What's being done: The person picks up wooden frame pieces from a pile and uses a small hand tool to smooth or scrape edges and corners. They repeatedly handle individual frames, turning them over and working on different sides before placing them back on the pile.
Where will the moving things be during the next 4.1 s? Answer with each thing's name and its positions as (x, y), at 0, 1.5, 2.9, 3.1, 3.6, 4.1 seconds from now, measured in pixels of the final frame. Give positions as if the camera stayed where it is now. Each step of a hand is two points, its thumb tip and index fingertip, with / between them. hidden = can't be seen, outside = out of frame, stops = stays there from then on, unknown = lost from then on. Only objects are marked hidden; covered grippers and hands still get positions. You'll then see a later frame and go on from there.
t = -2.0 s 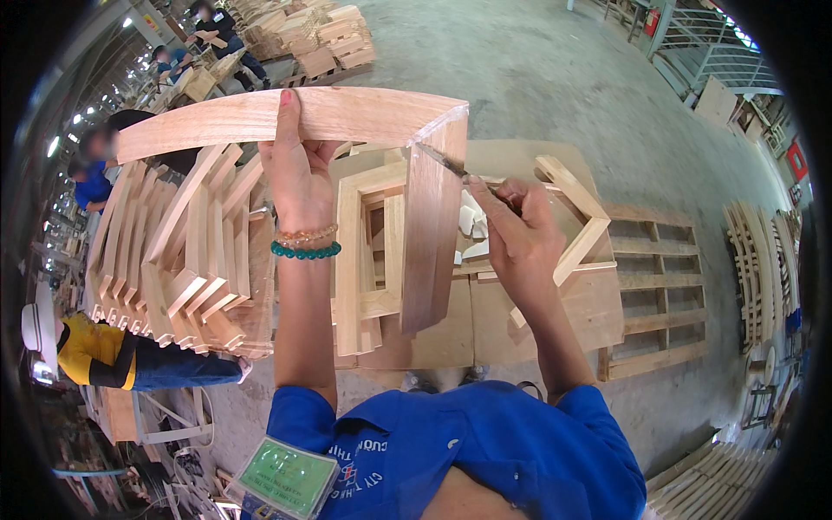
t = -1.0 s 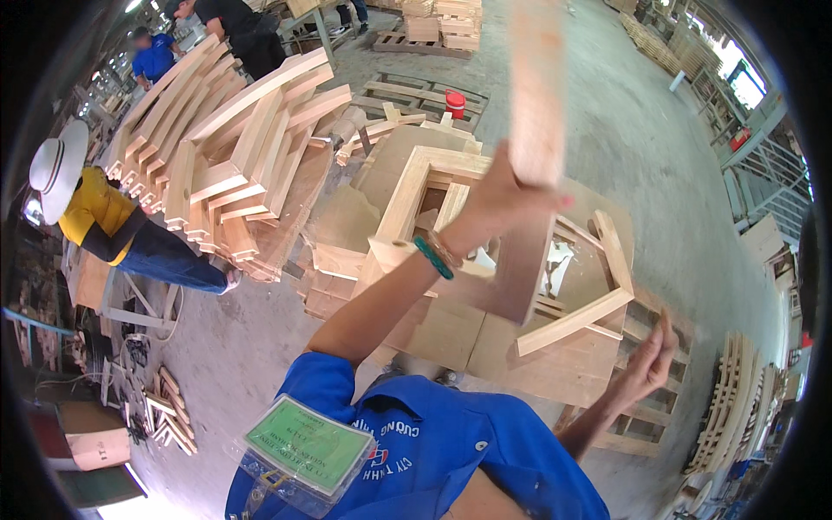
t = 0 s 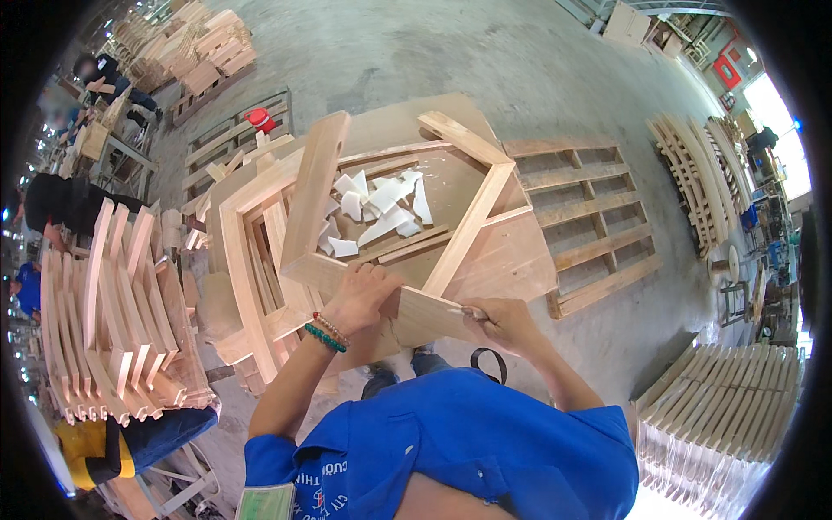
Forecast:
small metal scraping knife: (473, 312) hidden (386, 236) (310, 200) (206, 287) (309, 215)
L-shaped wooden frame piece: (358, 283) (327, 173) (303, 155) stops
L-shaped wooden frame piece: (95, 276) (95, 276) (57, 334) (67, 320) (146, 267) (166, 189)
left hand: (378, 305)/(401, 284) (343, 328)/(338, 309) (56, 302)/(51, 291) (43, 292)/(52, 280) (75, 249)/(91, 232) (69, 259)/(93, 217)
right hand: (473, 314)/(465, 305) (386, 219)/(384, 213) (400, 254)/(398, 247) (332, 234)/(323, 225) (256, 296)/(217, 293) (347, 268)/(319, 237)

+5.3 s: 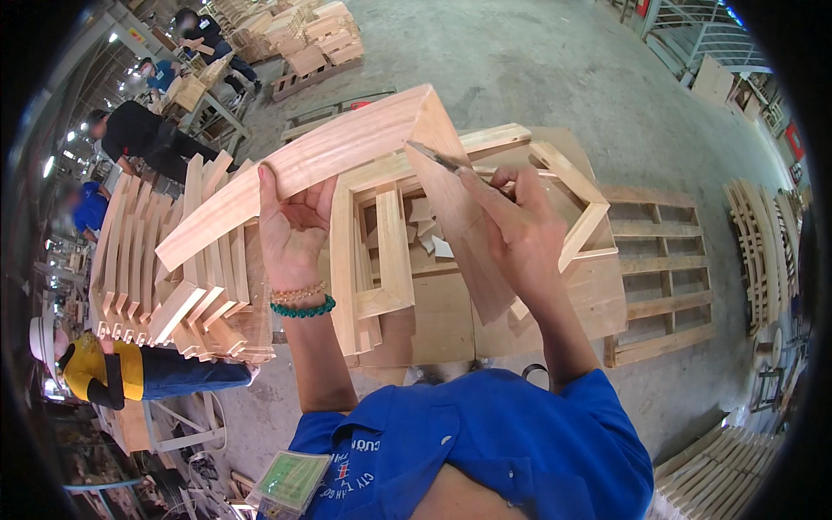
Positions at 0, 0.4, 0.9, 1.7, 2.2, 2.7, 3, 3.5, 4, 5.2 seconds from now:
small metal scraping knife: (452, 165) (468, 172) (714, 292) (602, 280) (605, 188) (581, 173) (601, 256) (584, 278) (554, 272) (329, 194)
L-shaped wooden frame piece: (354, 140) (370, 138) (507, 176) (547, 228) (571, 197) (536, 187) (518, 170) (500, 167) (474, 171) (474, 171)
L-shaped wooden frame piece: (195, 260) (195, 260) (195, 260) (195, 260) (195, 260) (195, 260) (195, 260) (195, 260) (195, 260) (217, 163)
left hand: (260, 166)/(296, 156) (272, 159)/(301, 151) (521, 221)/(506, 166) (554, 253)/(574, 234) (570, 183)/(546, 158) (506, 260)/(502, 226) (493, 230)/(486, 205) (477, 232)/(468, 206) (195, 228)/(181, 230) (149, 179)/(152, 177)
right hand: (492, 212)/(473, 176) (506, 209)/(487, 180) (687, 271)/(689, 248) (601, 288)/(581, 282) (579, 197)/(566, 199) (563, 176)/(563, 176) (586, 256)/(581, 255) (569, 278)/(565, 277) (534, 274)/(531, 274) (379, 226)/(342, 200)

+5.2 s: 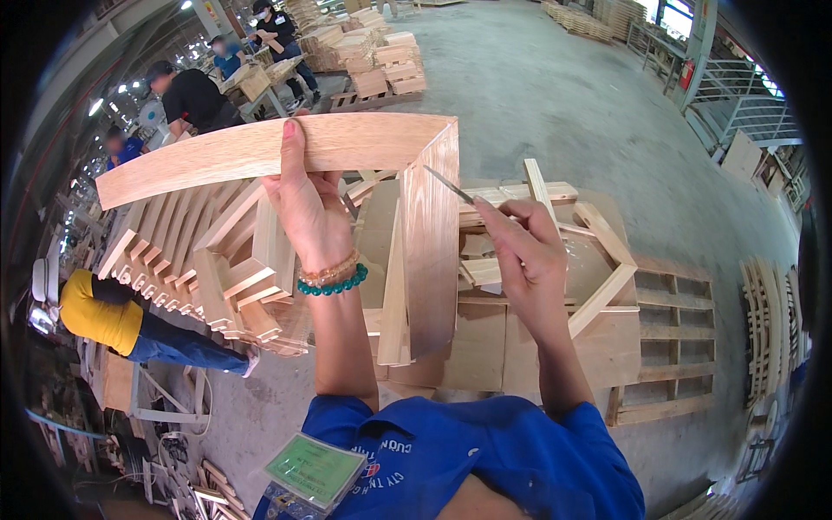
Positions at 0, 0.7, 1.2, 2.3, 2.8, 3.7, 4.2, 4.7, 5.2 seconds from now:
small metal scraping knife: (467, 199) (415, 214) (358, 221) (277, 244) (257, 266) (297, 190) hidden hidden hidden
L-shaped wooden frame piece: (364, 140) (308, 170) (251, 198) (185, 243) (186, 275) (236, 237) (305, 214) (553, 261) (565, 255)
left hand: (290, 125)/(283, 128) (232, 172)/(236, 165) (177, 218)/(182, 207) (128, 290)/(132, 266) (141, 321)/(146, 307) (180, 272)/(185, 258) (262, 205)/(275, 196) (514, 300)/(524, 258) (536, 282)/(559, 281)
right hand: (497, 236)/(482, 206) (456, 247)/(432, 222) (411, 251)/(372, 227) (341, 261)/(294, 241) (308, 267)/(265, 262) (333, 192)/(313, 185) (467, 209)/(459, 194) (664, 323)/(665, 312) (568, 366)/(585, 339)

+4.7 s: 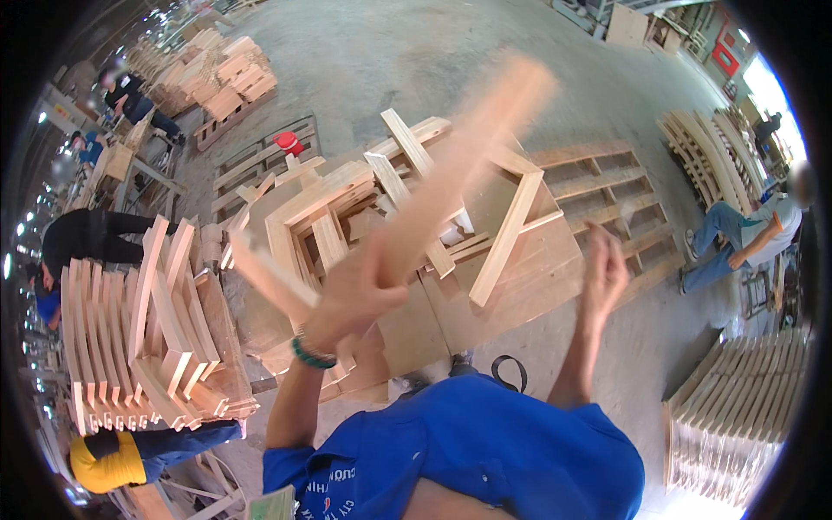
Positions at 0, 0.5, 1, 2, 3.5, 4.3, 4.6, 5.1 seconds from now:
small metal scraping knife: hidden hidden (452, 211) (495, 251) (242, 352) (279, 274) (336, 176) (312, 184)
L-shaped wooden frame piece: (397, 250) (428, 220) (404, 168) (384, 198) stops
L-shaped wooden frame piece: (144, 292) (144, 292) (144, 292) (144, 292) (152, 366) (143, 257) (212, 219) (214, 212)
left hand: (395, 290)/(387, 239) (427, 244)/(453, 231) (408, 294)/(407, 270) (164, 332)/(156, 322) (81, 375)/(86, 331) (78, 352)/(89, 309) (126, 282)/(147, 255) (130, 273)/(154, 250)
right hand: (589, 239)/(586, 225) (501, 314)/(508, 279) (437, 225)/(452, 208) (490, 257)/(487, 253) (276, 348)/(228, 336) (338, 303)/(293, 285) (378, 201)/(347, 176) (367, 210)/(329, 190)

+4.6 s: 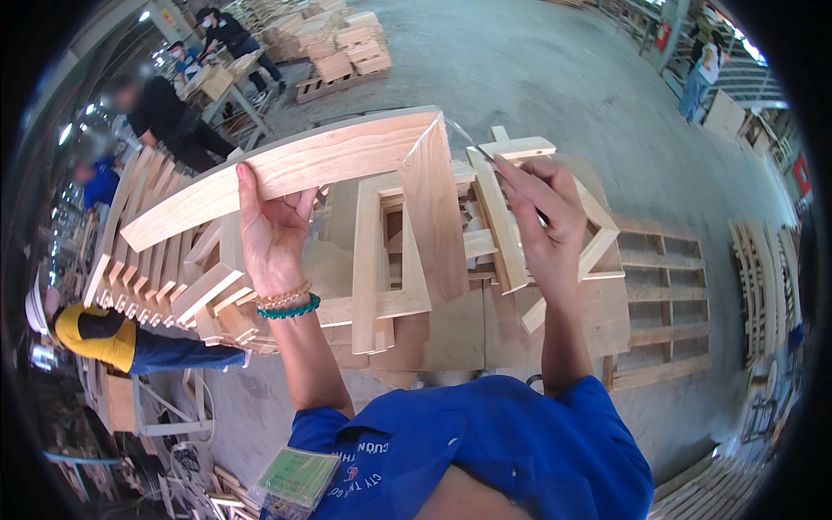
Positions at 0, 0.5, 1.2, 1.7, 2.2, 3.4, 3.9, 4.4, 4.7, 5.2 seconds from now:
small metal scraping knife: (491, 159) (462, 158) (347, 196) (277, 194) (277, 244) (195, 286) (231, 239) (276, 191) (307, 112) (261, 227)
L-shaped wooden frame piece: (345, 152) (351, 148) (252, 185) (212, 207) (202, 236) (189, 315) (201, 316) (182, 354) (152, 302) (199, 309)
left hand: (238, 169)/(267, 156) (249, 162)/(276, 155) (178, 238)/(202, 217) (155, 285)/(173, 255) (155, 304)/(168, 279) (188, 372)/(187, 347) (201, 369)/(201, 344) (167, 381)/(170, 357) (180, 317)/(152, 310) (231, 303)/(225, 263)
right hand: (514, 191)/(504, 161) (497, 197)/(478, 167) (407, 205)/(366, 193) (339, 200)/(293, 194) (326, 238)/(290, 235) (226, 275)/(198, 283) (225, 316)/(210, 322) (286, 208)/(277, 204) (285, 144)/(283, 143) (278, 240)/(272, 233)

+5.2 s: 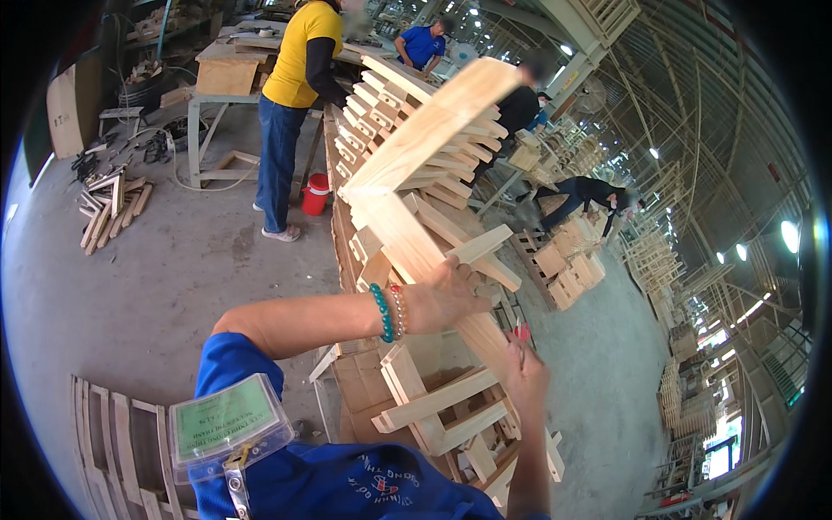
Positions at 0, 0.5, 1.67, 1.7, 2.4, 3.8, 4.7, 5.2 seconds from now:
small metal scraping knife: (519, 328) (498, 388) (461, 438) (461, 448) outside outside outside outside
L-shaped wooden frame piece: (419, 253) (482, 236) (479, 335) (484, 348) (537, 461) (544, 466) (521, 483) (494, 449)
left hand: (449, 308)/(489, 300) (506, 289)/(509, 274) (491, 365)/(491, 353) (493, 375)/(494, 365) (508, 459)/(503, 461) (469, 501)/(478, 479) (475, 446)/(471, 443) (454, 463)/(452, 456)
right hand: (513, 348)/(512, 337) (493, 377)/(491, 362) (453, 438)/(466, 429) (455, 447)/(468, 439) outside outside/(507, 518) outside (500, 515)/(495, 512)

